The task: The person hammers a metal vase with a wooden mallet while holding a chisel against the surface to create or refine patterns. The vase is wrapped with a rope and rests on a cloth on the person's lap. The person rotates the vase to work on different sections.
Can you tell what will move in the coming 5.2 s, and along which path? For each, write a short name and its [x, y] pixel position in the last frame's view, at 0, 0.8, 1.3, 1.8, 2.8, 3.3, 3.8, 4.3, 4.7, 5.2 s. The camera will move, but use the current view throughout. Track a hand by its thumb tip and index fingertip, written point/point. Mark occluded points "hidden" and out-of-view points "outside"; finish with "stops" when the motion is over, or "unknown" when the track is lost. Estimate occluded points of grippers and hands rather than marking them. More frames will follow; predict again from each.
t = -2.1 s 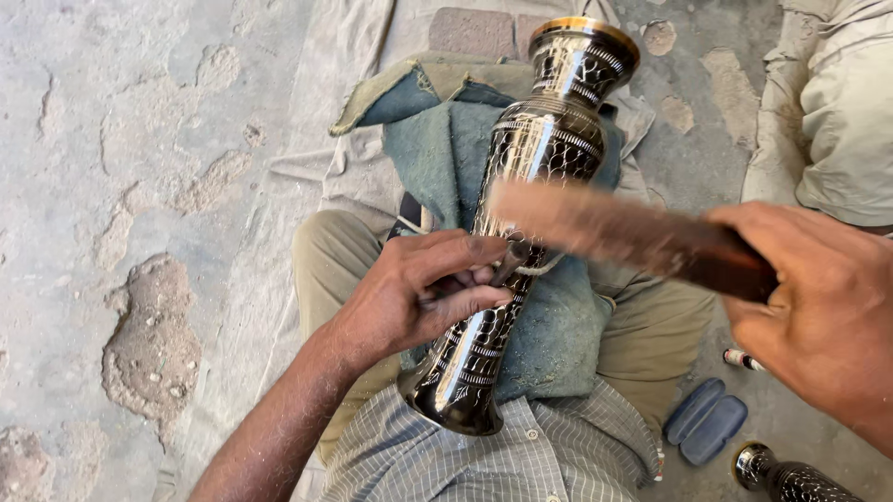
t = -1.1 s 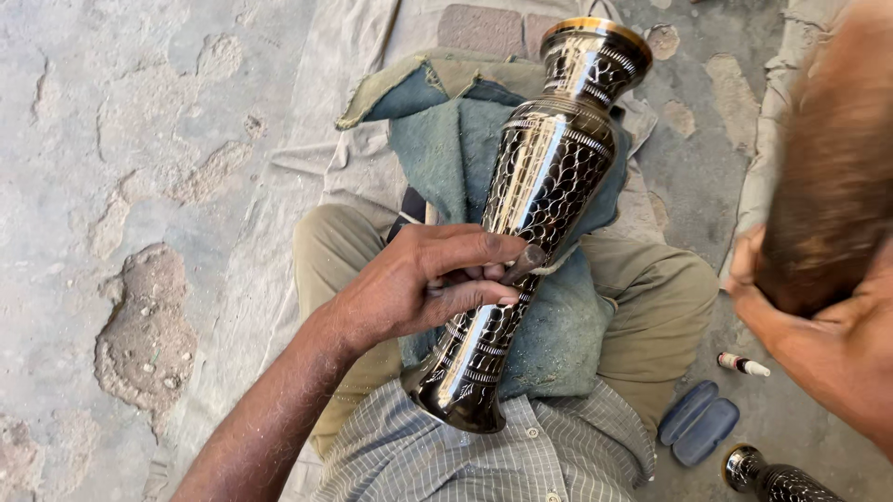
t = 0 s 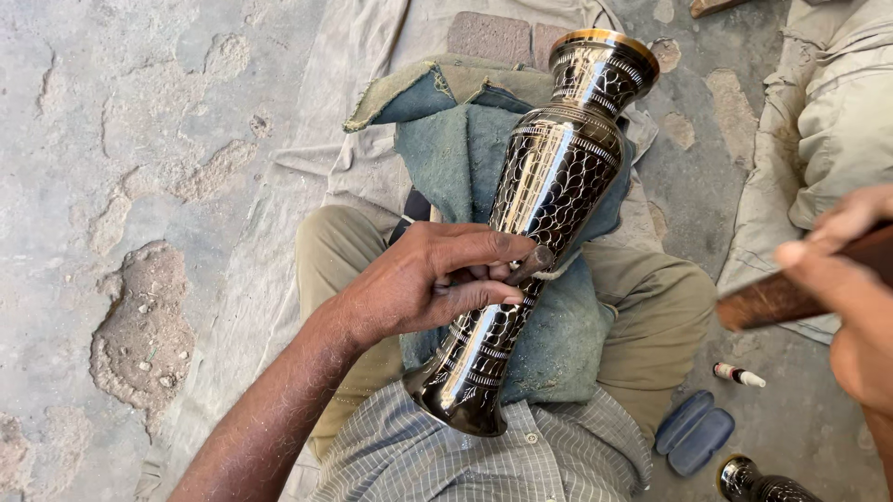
wooden mallet stick: [858, 265] [828, 244] [716, 298] [696, 327] [695, 360] [789, 362] [847, 335] [729, 340] [785, 365] [663, 374]
small metal chisel: [529, 266] [552, 259] [571, 283] [568, 280] [560, 297] [556, 297] [552, 277] [587, 295] [590, 304] [583, 312]
left hand: [515, 304]/[540, 246] [539, 299]/[560, 246] [549, 312]/[576, 264] [549, 312]/[580, 269] [541, 322]/[584, 282] [534, 323]/[584, 289] [540, 305]/[567, 278] [564, 320]/[595, 285] [572, 322]/[607, 295] [559, 324]/[599, 299]
right hand: [756, 276]/[770, 246] [719, 361]/[733, 321] [684, 405]/[722, 352] [698, 407]/[736, 356] [717, 432]/[750, 396] [725, 430]/[754, 394] [698, 386]/[732, 354] [666, 431]/[690, 380] [670, 432]/[694, 384] [658, 435]/[677, 398]

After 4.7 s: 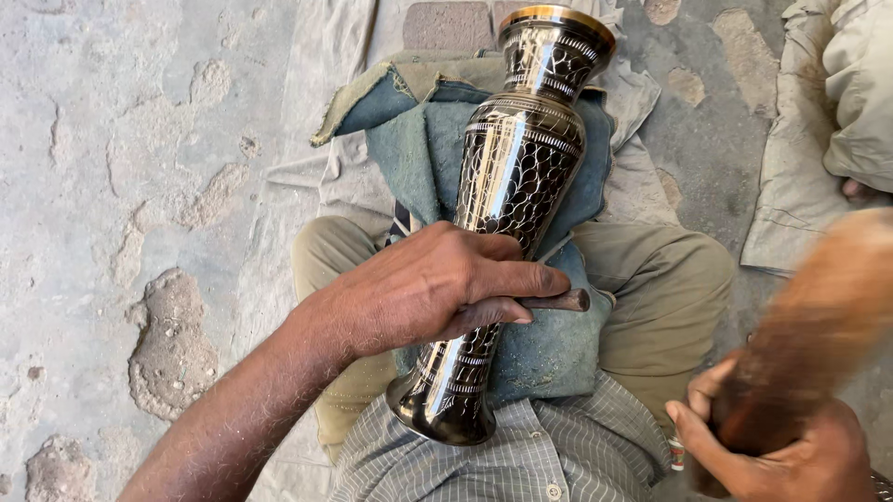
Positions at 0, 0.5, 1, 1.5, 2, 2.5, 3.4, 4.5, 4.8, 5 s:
wooden mallet stick: [802, 342] [666, 360] [756, 364] [842, 422] [655, 373] [622, 422] [750, 354] [632, 221] [728, 198] [692, 202]
small metal chisel: [555, 301] [553, 308] [557, 315] [555, 314] [402, 274] [383, 316] [490, 313] [510, 317] stops
left hand: [534, 324]/[575, 290] [528, 324]/[571, 292] [526, 337]/[569, 304] [527, 336]/[572, 303] [410, 315]/[414, 273] [409, 331]/[397, 297] [488, 354]/[496, 303] [500, 353]/[521, 298] stops
right hand: [682, 420]/[705, 366] [669, 423]/[688, 383] [679, 411]/[691, 375] [717, 428]/[742, 380] [641, 429]/[679, 381] [448, 408]/[467, 319] [673, 418]/[695, 361] [650, 334]/[652, 286] [649, 324]/[650, 273] [669, 322]/[677, 270]

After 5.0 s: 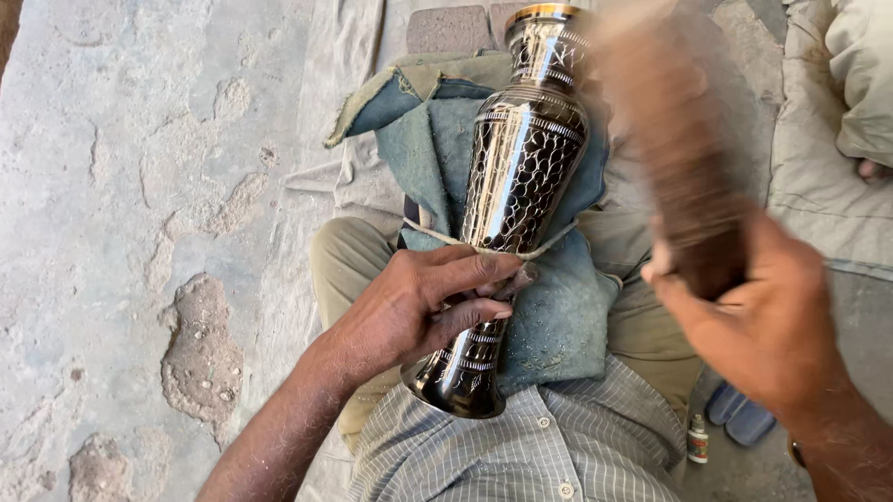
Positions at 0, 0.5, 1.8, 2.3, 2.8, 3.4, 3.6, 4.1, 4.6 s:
wooden mallet stick: [677, 160] [653, 267] [670, 283] [818, 288] [684, 242] [707, 242] [711, 244] [712, 237] [713, 236]
small metal chisel: [515, 282] [517, 286] [517, 287] [513, 274] [523, 265] [526, 279] stops
right hand: [669, 285]/[673, 234] [719, 318]/[729, 270] [736, 315]/[755, 296] [734, 301]/[770, 281] [720, 305]/[718, 260] [714, 307]/[712, 277] [717, 309]/[722, 273] [740, 305]/[739, 269] [744, 307]/[740, 271]

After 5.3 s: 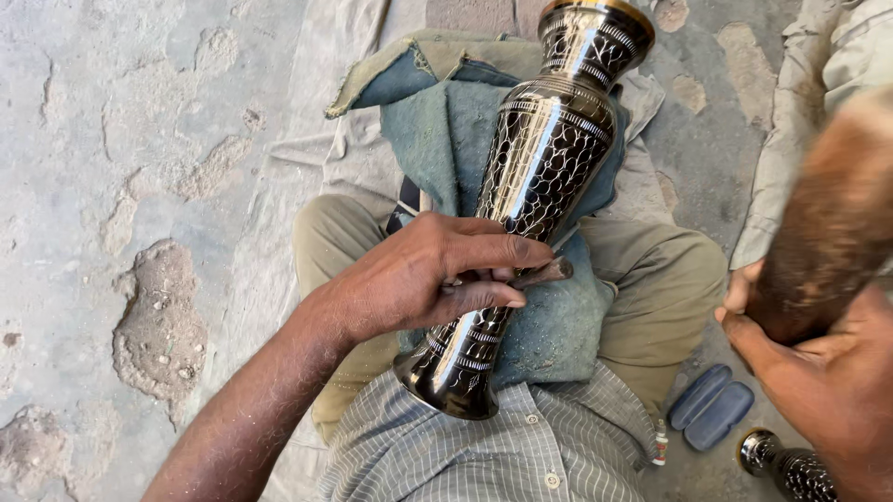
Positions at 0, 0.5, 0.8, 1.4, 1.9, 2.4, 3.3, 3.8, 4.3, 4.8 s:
wooden mallet stick: [823, 223] [786, 229] [845, 287] hidden hidden [670, 308] [814, 279] [809, 259] [778, 276] [768, 287]
small metal chisel: [543, 275] [537, 272] [531, 274] [394, 306] [417, 272] [491, 232] [471, 235] [507, 248] [532, 282] [562, 286]
left hand: [521, 305]/[551, 259] [523, 305]/[552, 256] [510, 306]/[538, 260] [423, 324]/[404, 292] [447, 292]/[432, 265] [492, 279]/[494, 217] [487, 285]/[486, 215] [502, 290]/[515, 233] [524, 320]/[537, 269] [539, 316]/[565, 273]
right hand: [721, 311]/[737, 281] [719, 295]/[733, 279] [734, 302]/[761, 292] [554, 387]/[558, 344] [529, 362]/[551, 301] [651, 367]/[674, 299] [733, 283]/[772, 254] [715, 282]/[777, 245] [696, 305]/[736, 267] [655, 378]/[675, 356]

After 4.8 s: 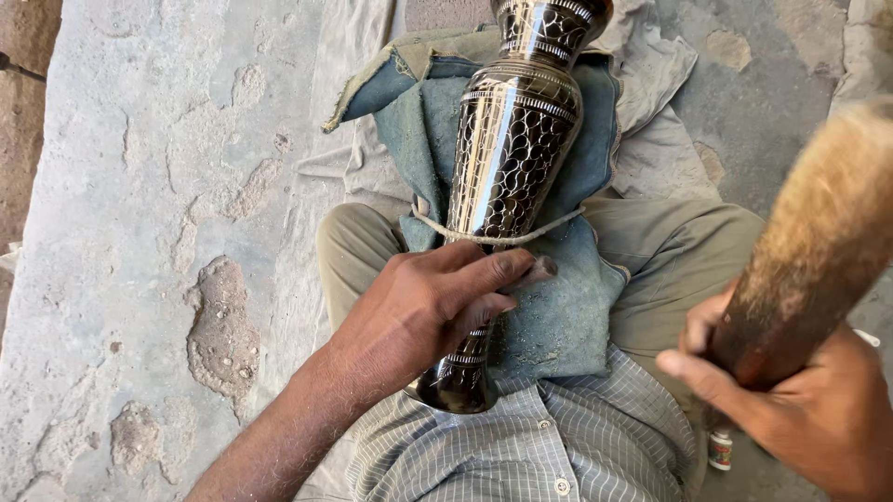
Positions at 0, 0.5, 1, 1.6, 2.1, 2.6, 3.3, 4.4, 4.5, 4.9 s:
wooden mallet stick: [806, 258] [659, 301] [687, 271] [675, 281] [716, 304] [742, 280] [723, 302] [773, 236] [668, 285] [664, 273]
small metal chisel: [533, 273] [525, 281] [530, 281] [534, 275] [533, 287] [524, 289] [524, 301] [529, 267] stops
left hand: [511, 306]/[536, 260] [508, 311]/[532, 265] [506, 310]/[532, 265] [511, 305]/[538, 258] [504, 314]/[525, 272] [496, 320]/[518, 275] [497, 331]/[523, 283] [505, 297]/[534, 250] stops
right hand: [676, 371]/[695, 345] [669, 372]/[688, 326] [662, 344]/[681, 304] [663, 358]/[682, 329] [706, 388]/[732, 356] [739, 349]/[727, 297] [719, 348]/[716, 296] [720, 317]/[731, 278] [726, 316]/[737, 273] [722, 307]/[735, 257]

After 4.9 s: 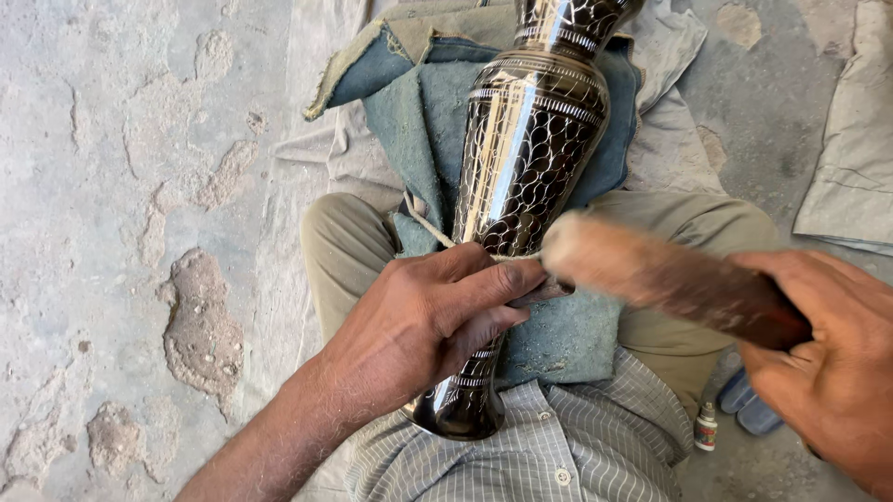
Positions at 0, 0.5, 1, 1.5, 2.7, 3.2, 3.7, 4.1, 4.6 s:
wooden mallet stick: [677, 280] [699, 252] [678, 262] [701, 267] [764, 235] [866, 191] [787, 220] [883, 253] outside
small metal chisel: [547, 290] [543, 287] [538, 285] [534, 287] [541, 278] [516, 273] [519, 279] [519, 282] [533, 280]
left hand: [519, 318]/[546, 269] [518, 316]/[542, 270] [520, 315]/[539, 271] [515, 317]/[535, 271] [519, 312]/[543, 256] [512, 314]/[517, 260] [511, 317]/[521, 261] [510, 315]/[517, 270] [517, 318]/[532, 262]
right hand: [736, 318]/[754, 267] [723, 323]/[723, 262] [740, 306]/[750, 259] [744, 328]/[756, 260] [728, 304]/[750, 265] [747, 292]/[767, 250] [766, 289]/[792, 243] [745, 278]/[770, 245] [771, 298]/[823, 247]

